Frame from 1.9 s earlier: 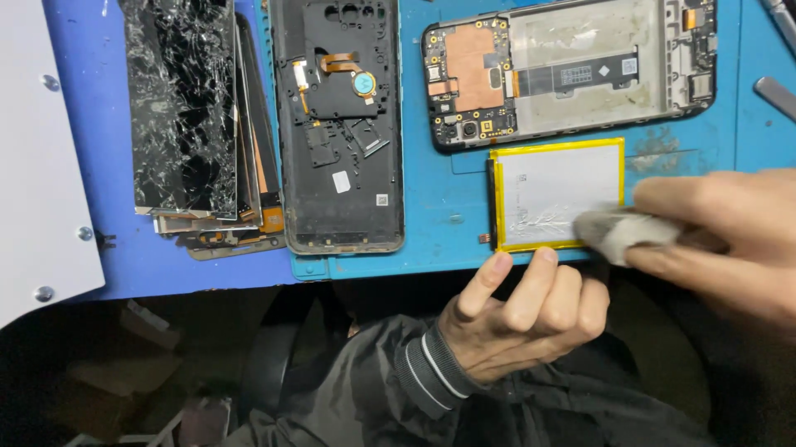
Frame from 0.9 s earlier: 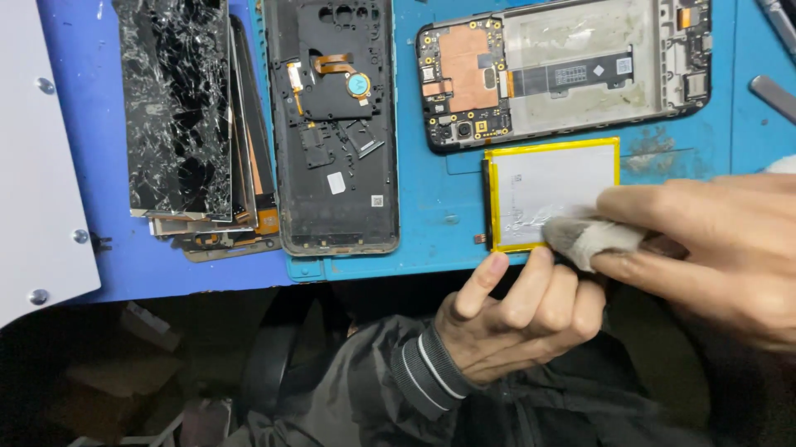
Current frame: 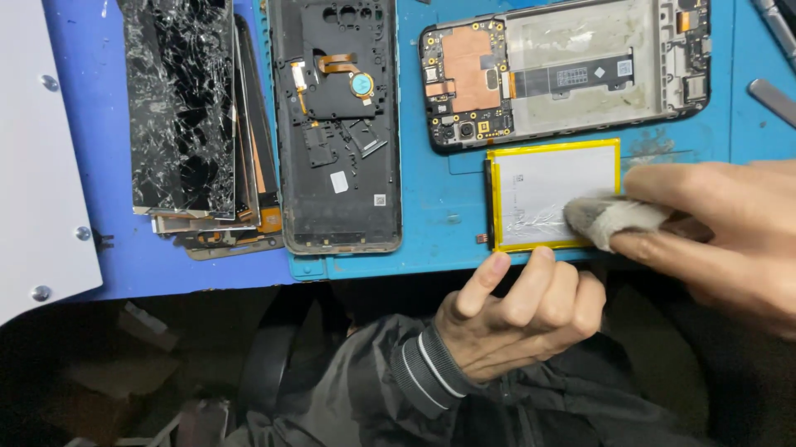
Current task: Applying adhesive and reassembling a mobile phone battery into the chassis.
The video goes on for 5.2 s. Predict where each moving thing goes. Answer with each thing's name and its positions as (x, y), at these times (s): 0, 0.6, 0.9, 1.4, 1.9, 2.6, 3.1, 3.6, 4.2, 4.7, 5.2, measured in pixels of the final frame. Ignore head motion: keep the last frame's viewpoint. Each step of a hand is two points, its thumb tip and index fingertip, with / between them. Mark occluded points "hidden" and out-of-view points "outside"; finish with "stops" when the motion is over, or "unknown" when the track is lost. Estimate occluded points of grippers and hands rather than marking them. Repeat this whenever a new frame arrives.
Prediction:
dirty white cloth rag: (618, 220) (649, 229) (612, 216) (616, 228) (660, 247) (632, 204) (635, 168) (677, 277) (660, 242) (651, 262) (646, 261)
right hand: (646, 254)/(664, 235) (651, 256)/(649, 213) (638, 238)/(643, 206) (650, 257)/(639, 229) (654, 272)/(654, 217) (654, 248)/(621, 215) (645, 208)/(623, 196) (676, 314)/(670, 275) (657, 265)/(653, 243) (669, 265)/(631, 247) (670, 268)/(630, 238)

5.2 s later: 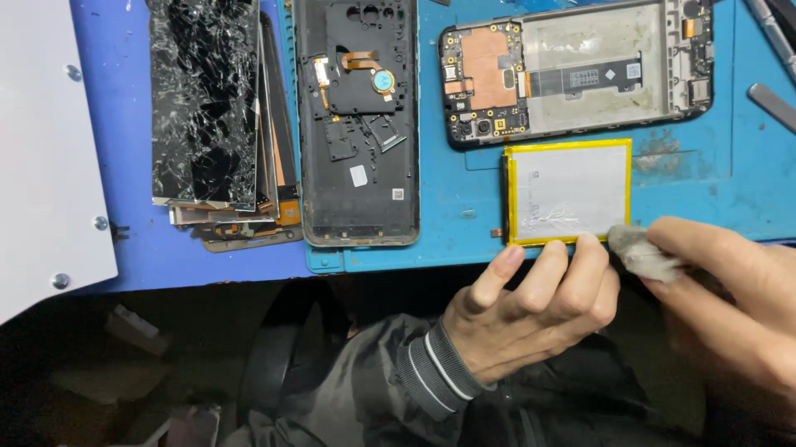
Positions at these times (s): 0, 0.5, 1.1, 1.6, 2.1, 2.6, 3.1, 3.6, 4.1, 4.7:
dirty white cloth rag: (647, 255) (595, 225) (595, 225) (613, 223) (603, 217) (594, 223) (594, 222) (561, 242) (558, 243) (615, 247)
left hand: (596, 266)/(604, 258) (600, 269)/(600, 264) (595, 268)/(600, 259) (596, 269)/(595, 262) (594, 271)/(597, 261) (599, 275)/(598, 262) (596, 277)/(598, 268) (597, 282)/(601, 272) (592, 284)/(601, 267) (586, 273)/(593, 275)
right hand: (669, 262)/(632, 233) (644, 245)/(605, 219) (625, 245)/(582, 215) (629, 247)/(589, 219) (618, 243)/(578, 218) (614, 242)/(578, 222) (607, 244)/(572, 223) (596, 257)/(569, 244) (584, 253)/(562, 243) (598, 254)/(576, 240)

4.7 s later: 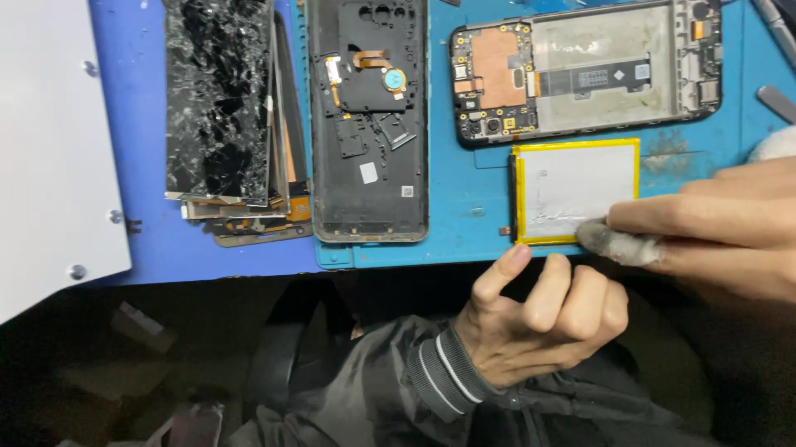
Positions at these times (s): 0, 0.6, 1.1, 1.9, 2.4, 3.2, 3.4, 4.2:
dirty white cloth rag: (622, 243) (577, 241) (570, 236) (710, 223) outside outside (693, 273) outside
left hand: (593, 270)/(599, 272) (593, 277)/(590, 284) (595, 280)/(602, 277) (621, 302)/(639, 295) (625, 289)/(643, 229) (628, 291)/(661, 234) (625, 296)/(655, 238) (599, 311)/(573, 325)
right hand: (605, 250)/(582, 236) (609, 260)/(589, 244) (623, 254)/(606, 234) (756, 259)/(738, 228) (726, 190)/(724, 178) (711, 309)/(696, 272) (762, 325)/(753, 301) outside

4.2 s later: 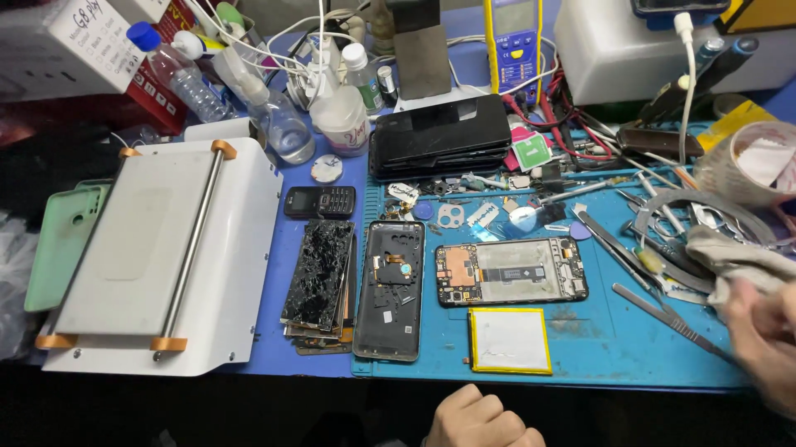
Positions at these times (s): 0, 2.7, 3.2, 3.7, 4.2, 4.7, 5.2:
dirty white cloth rag: (744, 263) hidden (722, 247) stops
blue and yellow B7000 glue tube: hidden hidden hidden hidden (543, 419) outside outside
small translucent glue cap: hidden hidden hidden hidden hidden outside (519, 442)
left hand: (537, 424)/(526, 439) (163, 35)/(127, 15) (117, 9)/outside unknown

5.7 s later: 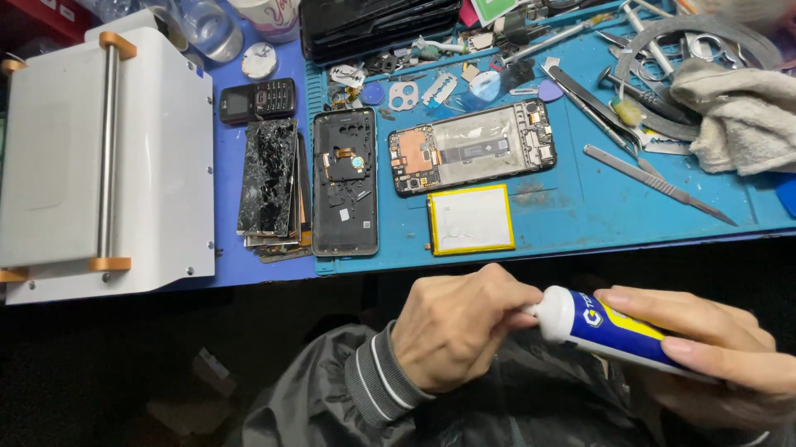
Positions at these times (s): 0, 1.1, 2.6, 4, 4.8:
blue and yellow B7000 glue tube: (616, 332) (570, 215) (705, 141) (563, 229) (526, 243)
small translucent glue cap: (529, 310) hidden (552, 181) stops
left hand: (528, 309)/(527, 295) (594, 239)/(565, 179) (687, 233)/(697, 217) (656, 306)/(651, 288) (595, 329)/(623, 271)
right hand: (642, 387)/(664, 342) (634, 307)/(695, 258) (696, 207)/(766, 188) (666, 282)/(667, 284) (632, 311)/(631, 293)

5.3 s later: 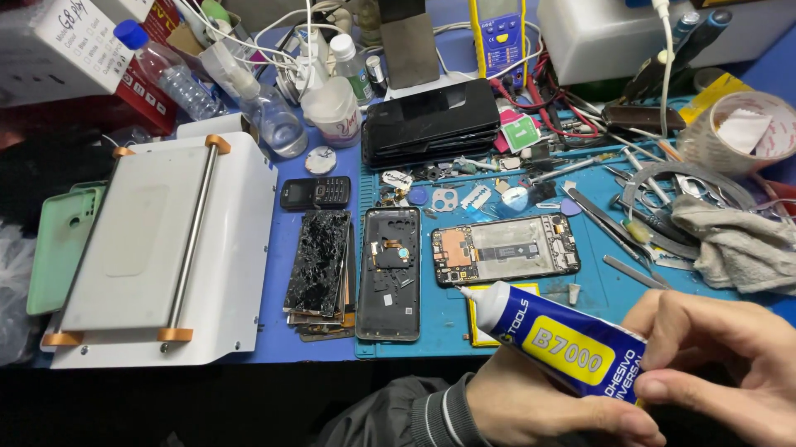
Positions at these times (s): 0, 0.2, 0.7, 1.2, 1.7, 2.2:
blue and yellow B7000 glue tube: (562, 344) (569, 340) (591, 365) (602, 349) (638, 328) (626, 238)
left hand: (635, 430)/(634, 399) (633, 407)/(646, 388) outside/(664, 387) (629, 415)/(659, 392) (679, 377)/(708, 429) (527, 319)/(524, 287)
right hand: (642, 387)/(659, 389) (630, 368)/(651, 346) (682, 428)/(679, 410) (650, 384)/(627, 325) (697, 349)/(641, 319) (653, 238)/(636, 212)

